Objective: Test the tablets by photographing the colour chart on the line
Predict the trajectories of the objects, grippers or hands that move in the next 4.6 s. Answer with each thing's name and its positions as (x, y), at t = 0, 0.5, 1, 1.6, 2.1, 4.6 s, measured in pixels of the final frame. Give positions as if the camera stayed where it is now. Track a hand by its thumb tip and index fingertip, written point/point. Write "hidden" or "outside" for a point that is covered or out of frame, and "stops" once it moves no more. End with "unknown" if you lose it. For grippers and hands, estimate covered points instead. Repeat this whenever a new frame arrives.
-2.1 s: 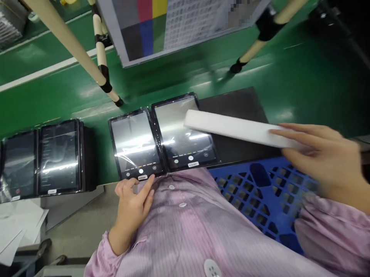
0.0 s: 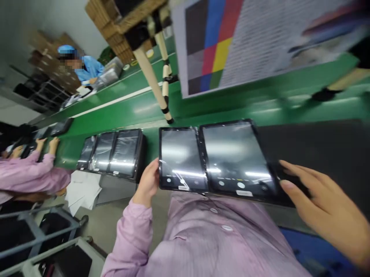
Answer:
black tablet in plastic film: (182, 158) (192, 148) (233, 123) (224, 115) (230, 99) (213, 188)
left hand: (158, 161)/(161, 158) (151, 172)/(157, 149) (191, 173)/(169, 141) (232, 176)/(179, 147) (240, 175)/(187, 143) unknown

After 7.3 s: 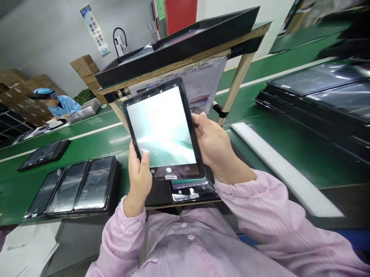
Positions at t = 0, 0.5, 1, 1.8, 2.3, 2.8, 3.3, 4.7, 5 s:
black tablet in plastic film: (163, 131) (174, 137) (175, 137) (170, 137) (168, 134) (169, 135) (160, 163) (148, 181) (149, 180)
black tablet in plastic film: (191, 187) (191, 187) (191, 187) (191, 187) (191, 187) (191, 187) (191, 187) (191, 187) (186, 163)
left hand: (146, 153)/(135, 138) (180, 180)/(139, 151) (183, 179)/(141, 156) (180, 176)/(141, 154) (177, 171)/(143, 150) (178, 171)/(144, 151) (135, 170)/(136, 159) (132, 178)/(132, 174) (133, 177)/(134, 173)
right hand: (198, 112)/(182, 120) (215, 129)/(202, 143) (217, 131)/(207, 146) (208, 131)/(200, 143) (202, 129)/(195, 140) (203, 129)/(192, 140) (184, 145)/(167, 143) (203, 161)/(201, 163) (192, 163)/(190, 158)

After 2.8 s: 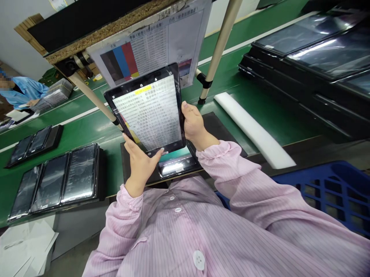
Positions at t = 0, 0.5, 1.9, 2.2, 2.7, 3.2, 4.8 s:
black tablet in plastic film: (149, 112) (141, 144) (135, 164) (136, 163) (142, 157) stops
black tablet in plastic film: (175, 161) (175, 161) (175, 161) (168, 141) (213, 129) (156, 105) (149, 127)
left hand: (162, 150)/(123, 133) (116, 155)/(116, 143) (119, 163)/(119, 159) (119, 162)/(120, 158) (122, 160)/(120, 155) (168, 156)/(126, 136) (120, 152)/(116, 137)
right hand: (183, 99)/(174, 114) (163, 120)/(147, 121) (187, 136)/(186, 138) (176, 139)/(175, 134) (229, 136)/(233, 114) (200, 114)/(175, 114) (197, 117)/(171, 107)

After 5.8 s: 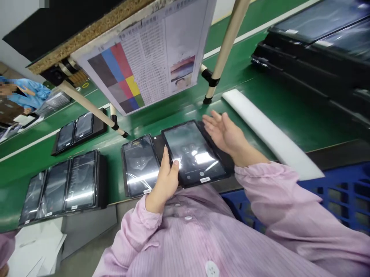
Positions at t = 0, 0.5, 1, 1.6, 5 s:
black tray with two tablets: (79, 132) (79, 132) (79, 132) (79, 132) (61, 132)
left hand: (175, 159)/(168, 147) (134, 171)/(135, 163) (143, 173)/(144, 164) (156, 176)/(149, 161) unknown
right hand: (222, 112)/(208, 111) (186, 151)/(178, 146) (192, 151)/(185, 151) (212, 149)/(202, 151) (91, 147)/(102, 148)

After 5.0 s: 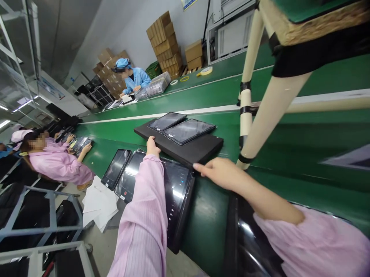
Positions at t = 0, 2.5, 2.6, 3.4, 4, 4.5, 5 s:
black tablet in plastic film: (257, 242) (257, 242) (257, 242) (282, 265) (241, 245) (236, 242) (223, 236)
black tray with two tablets: (178, 138) (133, 192) (139, 189) (139, 196) stops
right hand: (188, 164)/(199, 171) (170, 198)/(175, 176) (168, 207)/(173, 184) outside outside/(272, 242) outside/(298, 233) outside/(285, 238)

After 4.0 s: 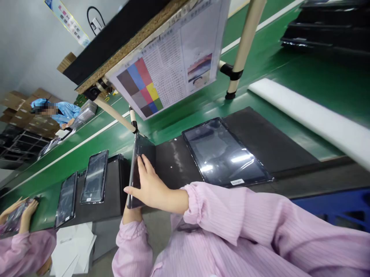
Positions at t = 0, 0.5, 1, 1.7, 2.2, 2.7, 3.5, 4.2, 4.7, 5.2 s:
black tablet in plastic film: (139, 169) (143, 171) (139, 173) (140, 172) (143, 173) (167, 165) (173, 165) (167, 164) (167, 164) hidden
black tray with two tablets: (90, 191) (90, 191) (90, 191) (90, 191) (90, 191) (90, 191) (90, 191) (90, 191) (107, 188) (122, 184)
right hand: (124, 190)/(139, 157) (127, 185)/(139, 148) (137, 181)/(139, 152) (150, 173)/(139, 164) (158, 181)/(151, 167) (172, 170)/(171, 148) (176, 157)/(177, 143) (145, 185)/(146, 178) unknown

